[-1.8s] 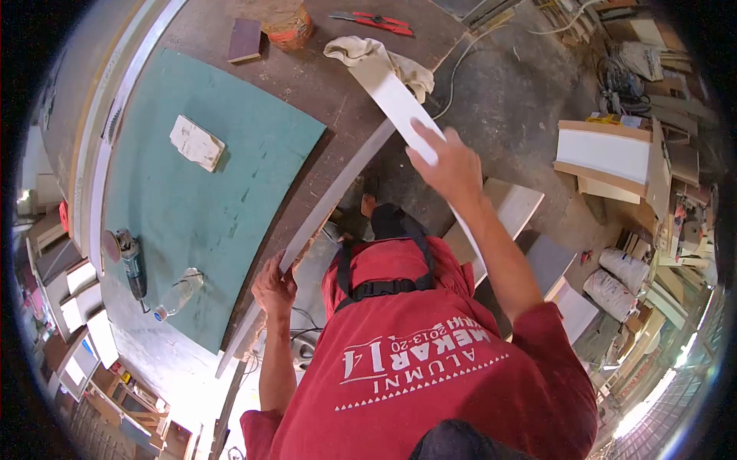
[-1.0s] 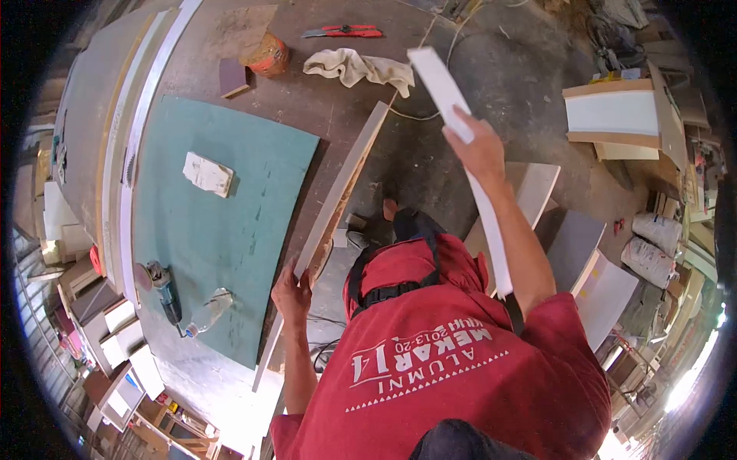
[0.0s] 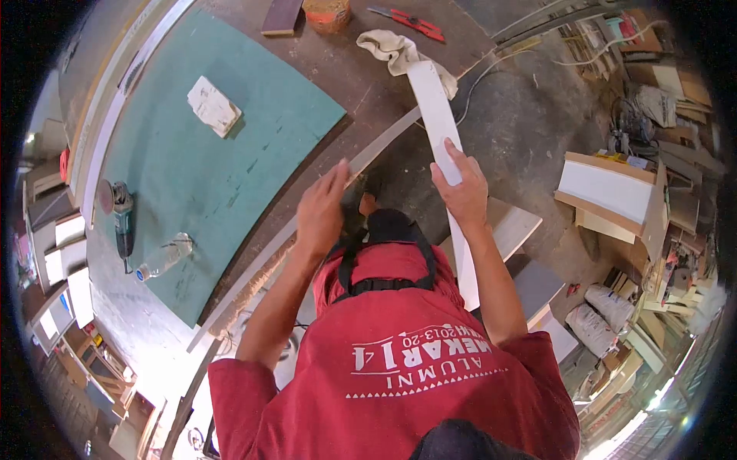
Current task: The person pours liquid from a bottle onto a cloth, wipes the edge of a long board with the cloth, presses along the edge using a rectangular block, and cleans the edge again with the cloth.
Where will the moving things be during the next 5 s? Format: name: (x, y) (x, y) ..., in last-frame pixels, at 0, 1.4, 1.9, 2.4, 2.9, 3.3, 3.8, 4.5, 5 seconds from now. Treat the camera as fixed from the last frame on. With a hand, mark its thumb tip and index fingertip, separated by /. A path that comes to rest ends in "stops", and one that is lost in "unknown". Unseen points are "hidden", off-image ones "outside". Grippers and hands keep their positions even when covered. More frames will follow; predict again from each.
white rectangular block: (451, 170) (280, 301) (290, 305) (298, 338) (297, 332) (296, 331) (313, 304) (322, 319) (319, 300)
long grey-edged board: (305, 215) (240, 284) (241, 285) (240, 286) (239, 287) (240, 287) (249, 288) (251, 284) (253, 277)
left hand: (331, 197)/(346, 162) (241, 294)/(234, 285) (239, 293)/(233, 288) (241, 293)/(233, 288) (238, 295)/(232, 291) (241, 295)/(231, 292) (241, 297)/(239, 287) stops
right hand: (435, 167)/(449, 139) (269, 298)/(264, 280) (281, 303)/(272, 285) (293, 338)/(287, 324) (290, 331)/(284, 314) (290, 334)/(282, 317) (295, 295)/(294, 273) (308, 320)/(304, 300) (305, 294)/(308, 275)

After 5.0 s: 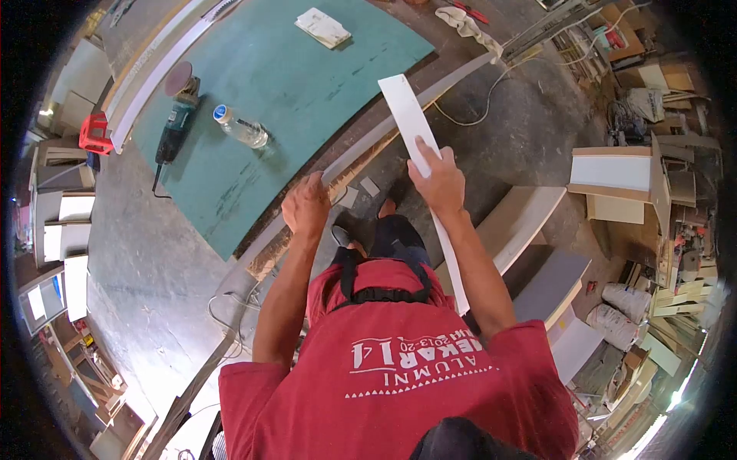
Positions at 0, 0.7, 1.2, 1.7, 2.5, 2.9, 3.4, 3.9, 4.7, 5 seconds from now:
white rectangular block: (428, 170) (419, 167) (420, 195) (421, 204) (438, 153) (435, 145) stops
long grey-edged board: (346, 161) (354, 158) (357, 167) (350, 171) (347, 161) (348, 156) (356, 154) (362, 156) (360, 162) (353, 162)
left hand: (322, 192)/(318, 179) (323, 185)/(315, 174) (321, 190)/(320, 176) (321, 194)/(321, 175) (333, 153)/(331, 148) (350, 133)/(344, 141) (355, 136)/(347, 139) (364, 130)/(354, 132) (352, 179)/(354, 144) (271, 237)/(259, 217)
right hand: (413, 166)/(422, 138) (404, 167)/(407, 139) (410, 199)/(410, 168) (417, 214)/(411, 182) (422, 151)/(427, 125) (421, 146)/(425, 121) (425, 150)/(427, 124) (423, 151)/(426, 123) (427, 149)/(429, 122) (421, 144)/(425, 117)

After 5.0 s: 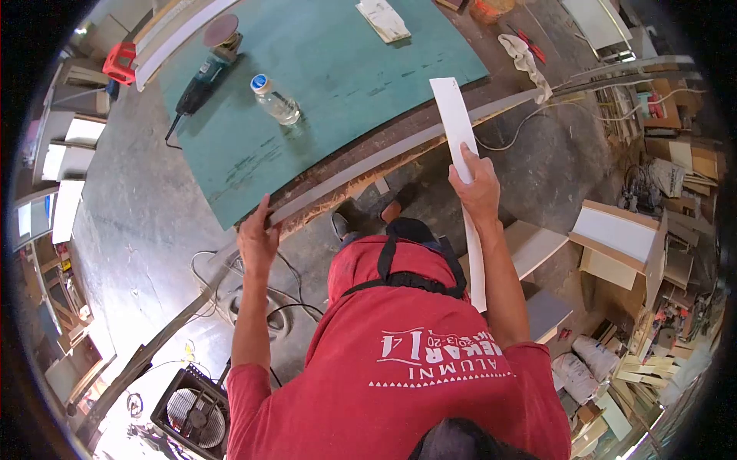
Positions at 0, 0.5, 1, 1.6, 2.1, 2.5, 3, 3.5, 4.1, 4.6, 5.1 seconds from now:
white rectangular block: (466, 172) (423, 191) (388, 243) (498, 184) (531, 132) (528, 121) (537, 123) (543, 123) (481, 91) (415, 44) (415, 44)
long grey-edged board: (375, 160) (368, 169) (378, 159) (391, 144) (368, 161) (368, 161) (368, 161) (367, 158) (384, 143) (404, 145) (396, 147)
off-white cloth: (525, 61) (525, 61) (525, 61) (525, 61) (525, 61) (525, 61) (525, 61) (525, 61) (525, 61) (515, 49) (538, 65)
left hand: (279, 220)/(272, 196) (297, 214)/(303, 196) (296, 217)/(305, 196) (300, 212)/(302, 190) (323, 193)/(317, 161) (447, 153)/(452, 113) (262, 248)/(252, 216) (218, 255)/(198, 249) (230, 232)/(212, 223) (275, 220)/(257, 210) (271, 144)/(240, 126)
right hand: (453, 168)/(464, 143) (401, 201)/(412, 171) (368, 263)/(367, 233) (488, 173)/(504, 150) (533, 125)/(538, 106) (531, 125)/(535, 106) (532, 124)/(535, 108) (532, 122)/(536, 107) (471, 95)/(459, 61) (518, 38)/(515, 38) (563, 60)/(558, 59)

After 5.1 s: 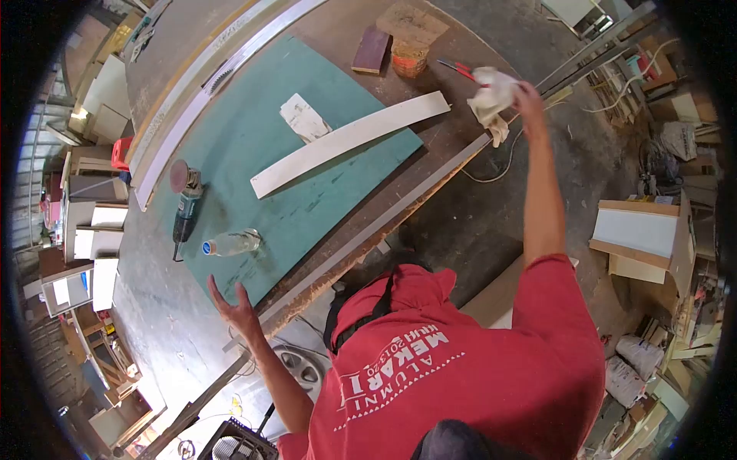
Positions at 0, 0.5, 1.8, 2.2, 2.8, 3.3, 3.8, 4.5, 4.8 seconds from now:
off-white cloth: (491, 99) (409, 316) (267, 358) (258, 348) (236, 339) (226, 351) (232, 352) (248, 349) (311, 300)
clear plastic bottle with blue cap: (233, 244) (234, 242) (242, 359) (198, 302) (205, 296) stops
left hand: (236, 284)/(211, 276) (245, 242)/(227, 224) (244, 376)/(237, 347) (211, 310)/(195, 290) (241, 351)/(231, 332) (241, 345)/(237, 336) (240, 344)/(236, 335) (245, 352)/(236, 342) (242, 350)/(236, 342)
right hand: (513, 86)/(508, 84) (420, 303)/(416, 305) (266, 366)/(264, 348) (259, 350)/(255, 340) (248, 350)/(237, 339) (238, 360)/(225, 349) (245, 358)/(233, 347) (267, 356)/(253, 344) (338, 309)/(329, 285)

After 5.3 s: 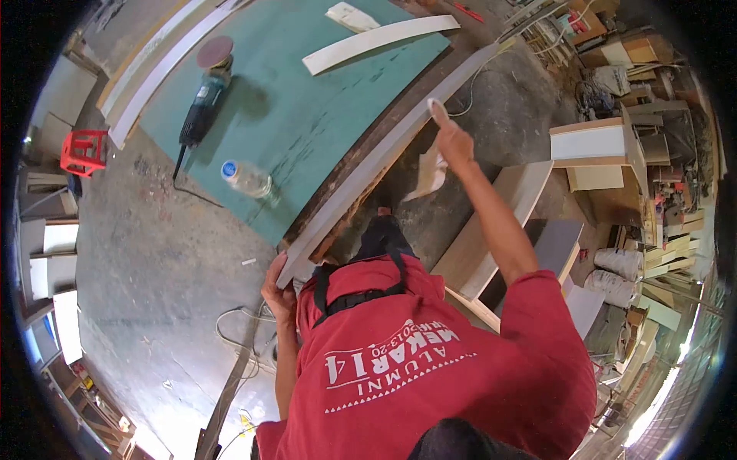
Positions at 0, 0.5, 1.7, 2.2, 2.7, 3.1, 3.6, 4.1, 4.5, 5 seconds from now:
white rectangular block: (380, 37) (380, 37) (381, 20) (409, 216) (373, 282) (376, 277) (370, 272) (355, 284) (351, 296) (369, 315)
long grey-edged board: (386, 155) (387, 145) (379, 151) (385, 149) (393, 143) (395, 137) (394, 138) (395, 136) (394, 139) (400, 130)
off-white cloth: (431, 161) (496, 63) (324, 66) stops
left hand: (289, 271)/(286, 257) (283, 276)/(272, 263) (302, 270)/(290, 260) (306, 265)/(298, 251) (308, 265)/(302, 250) (306, 264)/(300, 250) (307, 267)/(302, 253) (307, 263)/(300, 252) (303, 265)/(299, 255) (310, 263)/(306, 254)
right hand: (442, 131)/(435, 105) (490, 64)/(484, 46) (394, 26)/(373, 7) (406, 250)/(404, 213) (362, 295)/(358, 267) (366, 292)/(360, 265) (361, 285)/(353, 258) (347, 298)/(336, 271) (344, 312)/(332, 288) (365, 330)/(349, 309)

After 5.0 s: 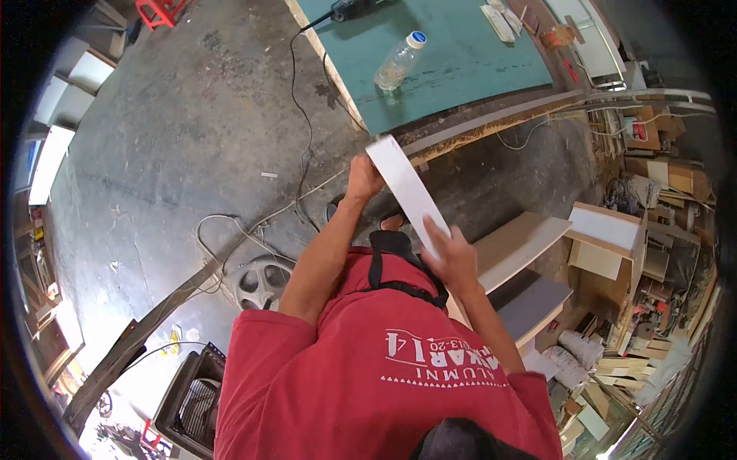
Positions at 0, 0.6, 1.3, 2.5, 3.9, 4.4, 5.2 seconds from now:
white rectangular block: (435, 236) (432, 202) (452, 238) (472, 200) (445, 199) (450, 200) (488, 204)
left hand: (389, 168)/(390, 159) (395, 166)/(394, 157) (396, 165)/(398, 148) (391, 172)/(403, 153) (398, 167)/(399, 155) (396, 167)/(398, 152) (397, 165)/(395, 150)
right hand: (426, 249)/(428, 216) (422, 216)/(428, 183) (438, 248)/(451, 218) (460, 204)/(474, 178) (434, 210)/(445, 178) (440, 206)/(453, 174) (473, 202)/(495, 179)

